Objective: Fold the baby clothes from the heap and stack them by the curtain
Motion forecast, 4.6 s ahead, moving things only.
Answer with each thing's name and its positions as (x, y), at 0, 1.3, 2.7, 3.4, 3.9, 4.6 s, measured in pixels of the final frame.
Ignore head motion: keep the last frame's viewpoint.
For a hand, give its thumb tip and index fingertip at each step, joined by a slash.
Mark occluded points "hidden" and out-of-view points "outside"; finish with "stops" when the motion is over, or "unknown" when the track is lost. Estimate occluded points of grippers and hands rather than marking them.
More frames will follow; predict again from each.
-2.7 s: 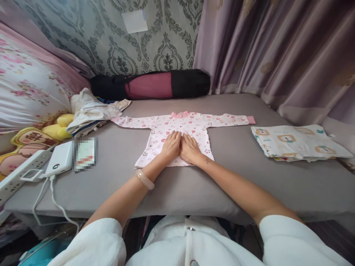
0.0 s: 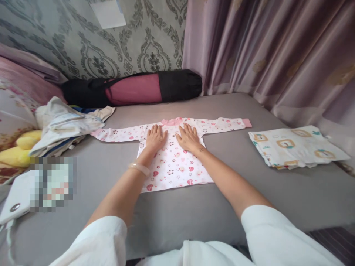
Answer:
left hand: (166, 132)/(161, 126) (151, 166)/(150, 153) (202, 130)/(201, 124) (206, 131)/(200, 122) (188, 125)/(187, 119) (152, 123)/(157, 126)
right hand: (177, 134)/(180, 126) (205, 197)/(189, 187) (245, 109)/(242, 109) (228, 85)/(229, 88) (205, 87)/(206, 89) (163, 121)/(165, 121)

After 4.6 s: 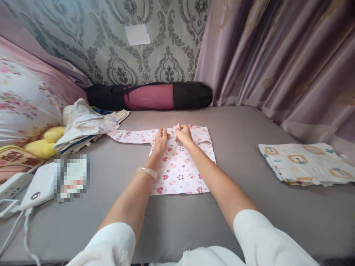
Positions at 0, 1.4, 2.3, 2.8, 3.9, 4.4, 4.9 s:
left hand: (165, 128)/(168, 131) (165, 135)/(169, 133) (168, 136)/(168, 130) (175, 137)/(174, 131) (179, 139)/(177, 133) (178, 139)/(175, 133) (177, 139)/(174, 133)
right hand: (175, 127)/(176, 128) (196, 133)/(204, 127) (176, 136)/(178, 128) (178, 138)/(182, 130) (189, 135)/(190, 128) (189, 132)/(192, 125) (190, 138)/(193, 131)

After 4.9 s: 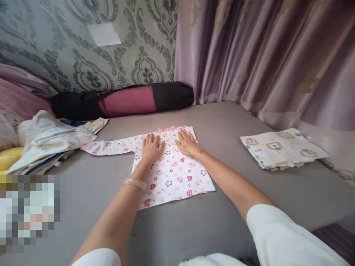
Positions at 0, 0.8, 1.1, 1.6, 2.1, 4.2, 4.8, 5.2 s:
left hand: (163, 142)/(159, 137) (166, 180)/(163, 165) (149, 180)/(145, 167) (165, 168)/(160, 156) (118, 154)/(121, 155) (133, 119)/(134, 122) (153, 134)/(155, 132) (150, 143)/(150, 135)
right hand: (176, 140)/(178, 132) (182, 175)/(183, 159) (189, 173)/(195, 157) (181, 156)/(185, 144) (173, 145)/(174, 142) (165, 133)/(162, 132) (169, 133)/(167, 129) (178, 134)/(178, 127)

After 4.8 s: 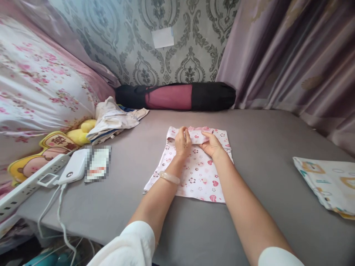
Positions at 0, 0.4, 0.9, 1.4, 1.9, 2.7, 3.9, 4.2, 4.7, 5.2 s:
left hand: (186, 130)/(188, 128) (181, 138)/(182, 131) (186, 137)/(179, 133) (188, 138)/(181, 132) (196, 135)/(195, 130) (185, 133)/(179, 129) (196, 138)/(194, 132) (194, 140)/(196, 135) (194, 138)/(194, 133) (191, 136)/(188, 131)
right hand: (201, 133)/(200, 129) (210, 136)/(211, 129) (217, 138)/(217, 132) (220, 137)/(221, 128) (199, 140)/(196, 133) (203, 138)/(208, 133) (204, 138)/(206, 132) (197, 140)/(196, 134) (197, 139)/(197, 132) (201, 137)/(204, 130)

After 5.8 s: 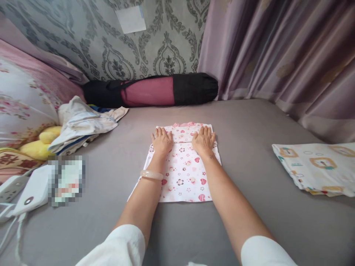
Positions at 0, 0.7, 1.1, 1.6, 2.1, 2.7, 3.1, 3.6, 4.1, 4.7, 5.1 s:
pink patterned baby shirt: (181, 159) (181, 159) (181, 159) (182, 160) (182, 159) (182, 149) (181, 142) (182, 138) stops
left hand: (170, 132)/(164, 128) (172, 166)/(172, 153) (179, 210)/(181, 189) (178, 196)/(177, 194) (135, 187)/(145, 180) (143, 150)/(146, 152) (147, 138)/(150, 140) (151, 129)/(154, 131) (153, 128)/(155, 130) (157, 130)/(155, 126) (178, 135)/(179, 127)
right hand: (197, 132)/(202, 126) (193, 166)/(192, 153) (198, 197)/(189, 183) (197, 203)/(191, 194) (228, 190)/(216, 186) (219, 153)/(221, 159) (214, 137)/(214, 139) (212, 128)/(211, 129) (211, 127)/(211, 128) (208, 128)/(206, 125) (180, 135)/(180, 127)

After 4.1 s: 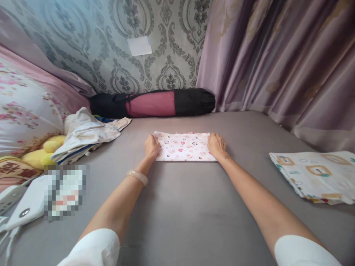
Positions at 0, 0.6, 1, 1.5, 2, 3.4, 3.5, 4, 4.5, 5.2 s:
left hand: (155, 138)/(157, 139) (160, 139)/(157, 136) (180, 144)/(180, 137) (180, 145)/(179, 139) (177, 144)/(175, 139) (167, 143)/(163, 138) (164, 142)/(160, 137) (160, 142)/(158, 138) (160, 149)/(157, 143) (161, 151)/(159, 143)
right hand: (211, 137)/(211, 138) (208, 138)/(206, 135) (182, 144)/(181, 136) (182, 146)/(181, 138) (185, 145)/(186, 137) (199, 142)/(202, 136) (201, 141)/(204, 135) (204, 142)/(207, 136) (197, 143)/(200, 136) (189, 144)/(192, 137)

